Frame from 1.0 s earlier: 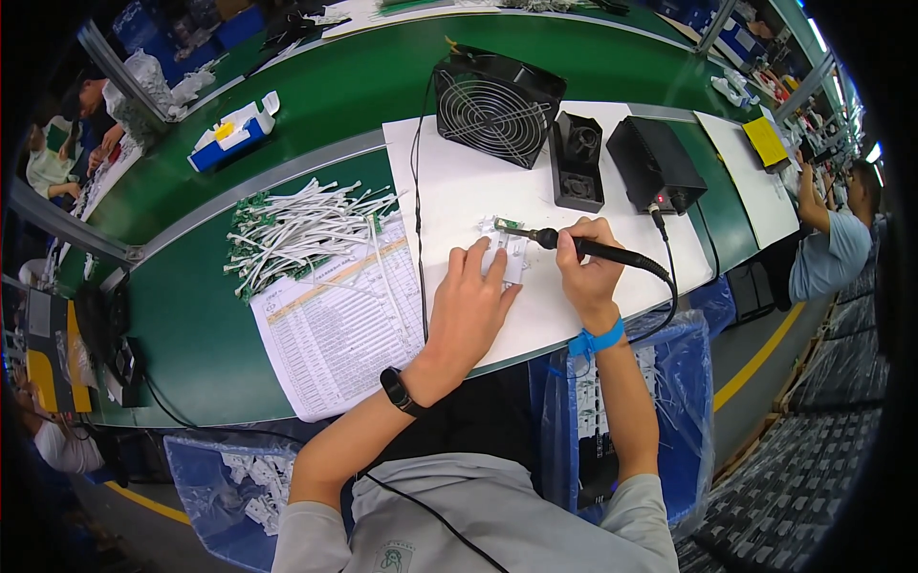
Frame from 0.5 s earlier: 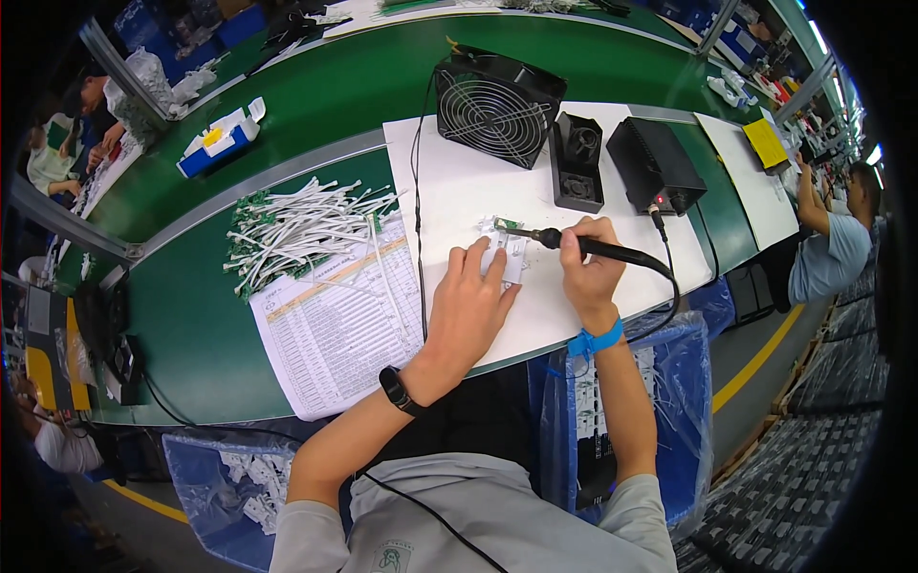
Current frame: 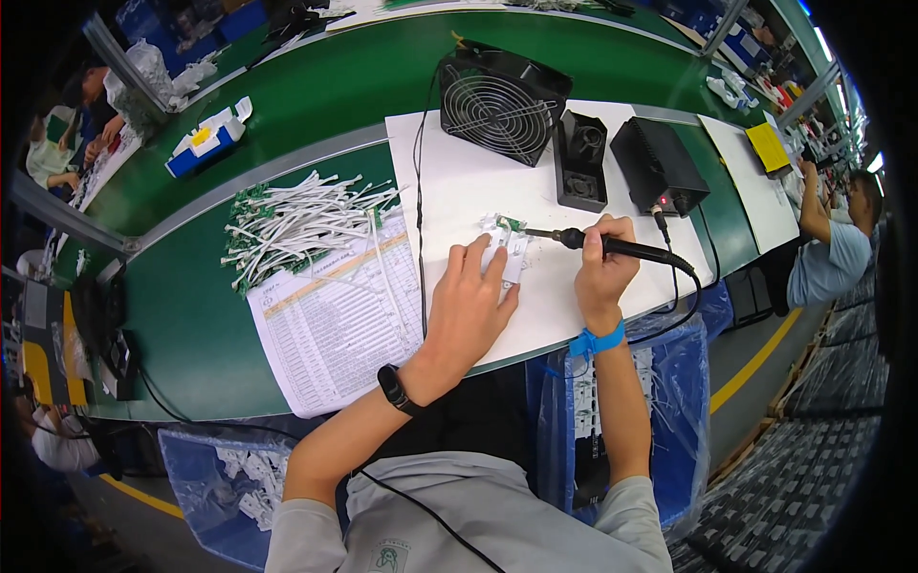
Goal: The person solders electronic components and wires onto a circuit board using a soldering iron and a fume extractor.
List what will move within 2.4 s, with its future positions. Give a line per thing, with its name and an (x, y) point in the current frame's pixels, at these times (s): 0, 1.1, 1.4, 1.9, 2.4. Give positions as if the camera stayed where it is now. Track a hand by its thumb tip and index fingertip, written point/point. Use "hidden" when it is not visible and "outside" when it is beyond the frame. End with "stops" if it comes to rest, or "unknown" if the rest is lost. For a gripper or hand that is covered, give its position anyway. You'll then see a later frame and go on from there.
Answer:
black soldering iron: (610, 245) (612, 243) (659, 234) (616, 142) (619, 144)
right hand: (582, 227)/(590, 233) (587, 227)/(594, 235) (647, 214)/(643, 219) (595, 133)/(601, 135) (594, 137)/(603, 129)

